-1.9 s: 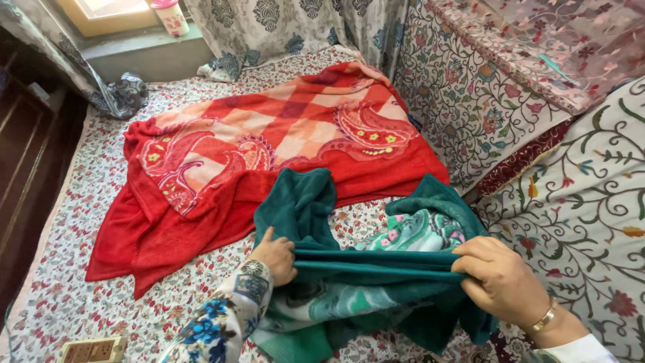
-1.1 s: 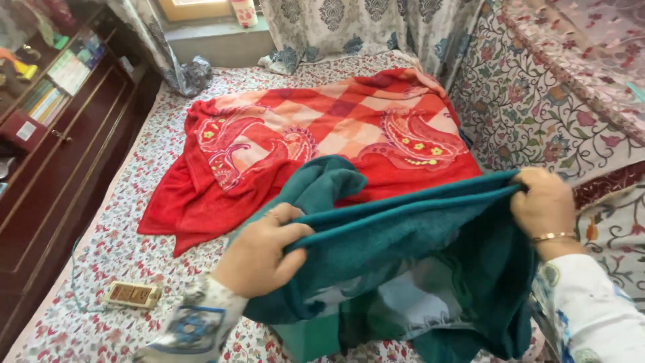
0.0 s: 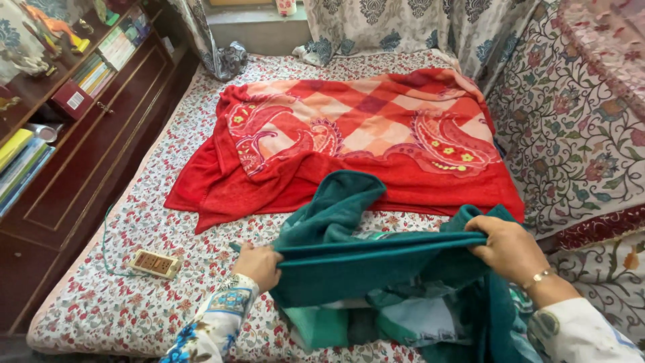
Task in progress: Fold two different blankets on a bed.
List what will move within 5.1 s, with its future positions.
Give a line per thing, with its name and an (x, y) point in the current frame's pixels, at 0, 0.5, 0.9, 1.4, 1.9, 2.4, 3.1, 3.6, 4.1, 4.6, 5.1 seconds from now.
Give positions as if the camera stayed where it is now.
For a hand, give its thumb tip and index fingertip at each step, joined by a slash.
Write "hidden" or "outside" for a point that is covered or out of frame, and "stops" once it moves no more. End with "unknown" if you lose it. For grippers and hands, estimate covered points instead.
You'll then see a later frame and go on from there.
green patterned blanket: (388, 277) (396, 279) (392, 297) (393, 291) (397, 294) (399, 296) (401, 294) (401, 291) (407, 285) (417, 276) (447, 296)
left hand: (277, 272)/(276, 265) (311, 245)/(323, 238) (375, 268)/(382, 256) (359, 264)/(362, 246) (377, 260)/(385, 251) (394, 261)/(400, 253) (395, 275)/(404, 250) (394, 277)/(402, 259) (384, 289)/(385, 273) (393, 256)/(394, 242) (385, 274)/(381, 260)
right hand: (469, 247)/(468, 229) (459, 261)/(461, 233) (388, 283)/(393, 244) (412, 282)/(407, 265) (412, 276)/(412, 261) (408, 282)/(407, 269) (415, 274)/(416, 264) (418, 273)/(423, 252) (438, 274)/(440, 257) (530, 270)/(537, 248) (638, 237)/outside

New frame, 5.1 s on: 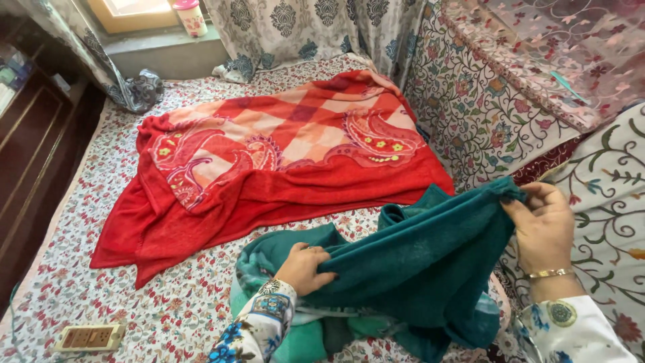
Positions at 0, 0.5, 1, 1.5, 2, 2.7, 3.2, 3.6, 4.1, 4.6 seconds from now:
green patterned blanket: (388, 282) (413, 306) (368, 315) (379, 287) (372, 277) (370, 272) (373, 274) (372, 273) (383, 265) (380, 269)
left hand: (332, 277)/(326, 265) (333, 269)/(330, 255) (363, 299)/(356, 279) (297, 292)/(288, 281) (300, 253)/(293, 246) (306, 240)/(310, 227) (362, 233)/(364, 221) (337, 258)/(335, 249) (324, 242)/(324, 233) (354, 239)/(352, 223)
right hand: (509, 198)/(524, 186) (518, 218)/(528, 209) (375, 295)/(365, 284) (435, 220)/(430, 211) (426, 220)/(416, 198) (415, 226)/(405, 212) (368, 244)/(361, 204) (408, 213)/(398, 207) (452, 187)/(440, 167) (378, 227)/(373, 214)

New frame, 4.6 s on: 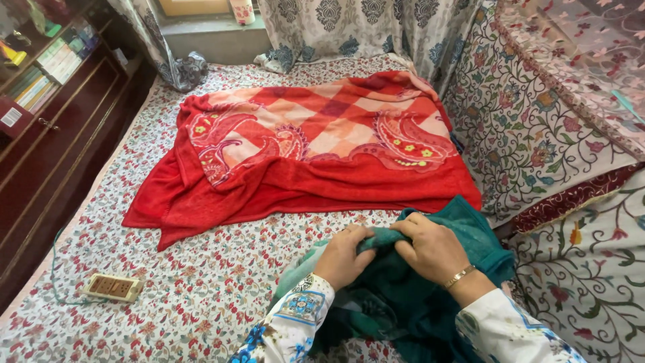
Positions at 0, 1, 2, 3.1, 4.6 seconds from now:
green patterned blanket: (393, 287) (405, 279) (425, 282) (375, 292) (335, 251)
left hand: (371, 252)/(372, 236) (373, 225)/(374, 215) (329, 284)/(323, 277) (310, 277)/(301, 269) (223, 239)/(223, 235)
right hand: (398, 244)/(394, 230) (383, 236)/(382, 192) (482, 210)/(475, 199) (491, 262)/(491, 245) (413, 250)/(414, 234)

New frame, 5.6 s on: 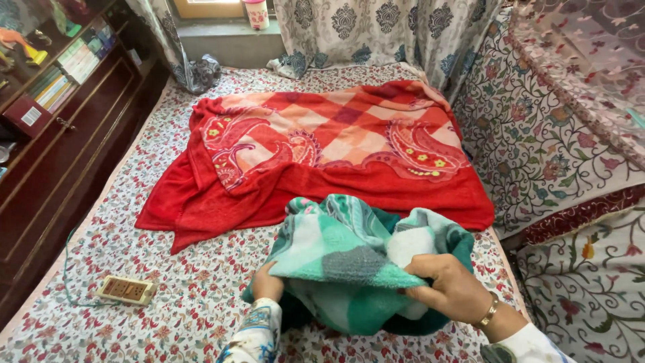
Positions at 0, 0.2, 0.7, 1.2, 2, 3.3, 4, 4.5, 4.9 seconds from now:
green patterned blanket: (363, 264) (354, 267) (368, 289) (356, 284) (364, 257) (372, 285) (376, 282) (387, 244) (381, 242)
left hand: (279, 271)/(275, 261) (246, 233)/(245, 227) (373, 233)/(375, 217) (289, 246)/(293, 232) (369, 304)/(378, 294) (359, 263)/(378, 259) (371, 251)/(376, 233) (323, 246)/(311, 217) (365, 255)/(365, 236)
right hand: (407, 293)/(406, 285) (407, 289)/(410, 276) (377, 265)/(383, 247) (396, 295)/(387, 284) (386, 248)/(400, 257) (406, 270)/(397, 264) (401, 249)/(396, 237) (452, 143)/(456, 131) (430, 140)/(432, 129)

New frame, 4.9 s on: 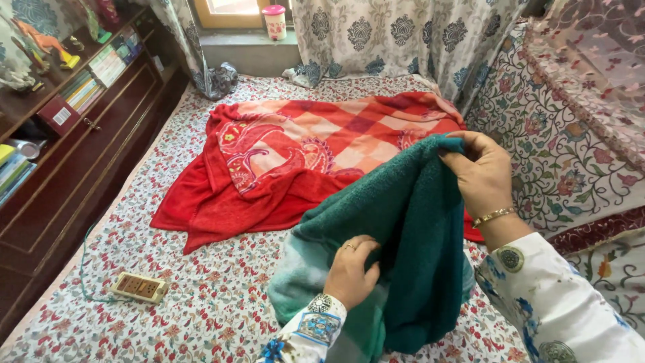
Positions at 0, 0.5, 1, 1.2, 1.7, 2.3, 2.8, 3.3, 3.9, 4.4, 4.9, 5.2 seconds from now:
green patterned blanket: (393, 252) (385, 257) (380, 275) (366, 256) (350, 237) (362, 258) (342, 255) (338, 262) (339, 273) (336, 275) (336, 279) (333, 279)
left hand: (375, 265)/(376, 245) (355, 319)/(342, 283) (306, 276)/(304, 268) (244, 196)/(247, 199) (212, 180)/(199, 159) (348, 203)/(348, 195) (166, 162)/(171, 156) (228, 193)/(234, 189) (267, 235)/(267, 233) (285, 272)/(272, 267) (294, 289)/(279, 276) (279, 292)/(270, 284)
right hand: (443, 151)/(446, 140) (464, 170)/(468, 160) (459, 207)/(459, 196) (475, 207)/(478, 195) (461, 166)/(464, 154) (422, 176)/(419, 165) (527, 179)/(545, 173) (434, 207)/(441, 204) (417, 246)/(423, 238) (400, 294)/(432, 290) (379, 299)/(416, 281) (408, 285)/(425, 283)

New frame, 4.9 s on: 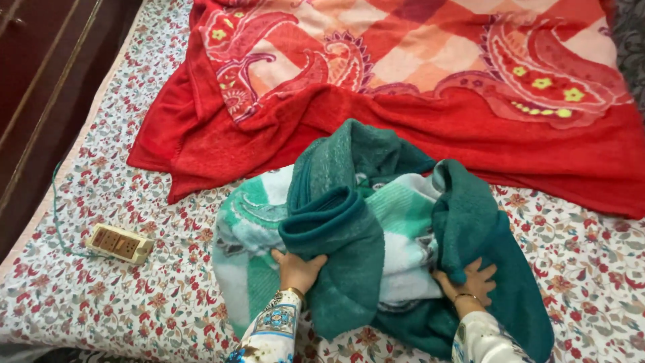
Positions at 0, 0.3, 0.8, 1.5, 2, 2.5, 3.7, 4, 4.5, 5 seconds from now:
green patterned blanket: (378, 247) (373, 244) (465, 186) (456, 221) (527, 309) outside (459, 349) outside (460, 345) (451, 333)
left hand: (325, 259)/(306, 239) (307, 260)/(296, 248) (377, 302)/(371, 266) outside (436, 310)/(459, 290) outside outside/(337, 353) outside outside outside
right hand: (431, 274)/(484, 257) (469, 257)/(492, 257) outside (509, 319)/(492, 300) outside outside outside outside outside outside

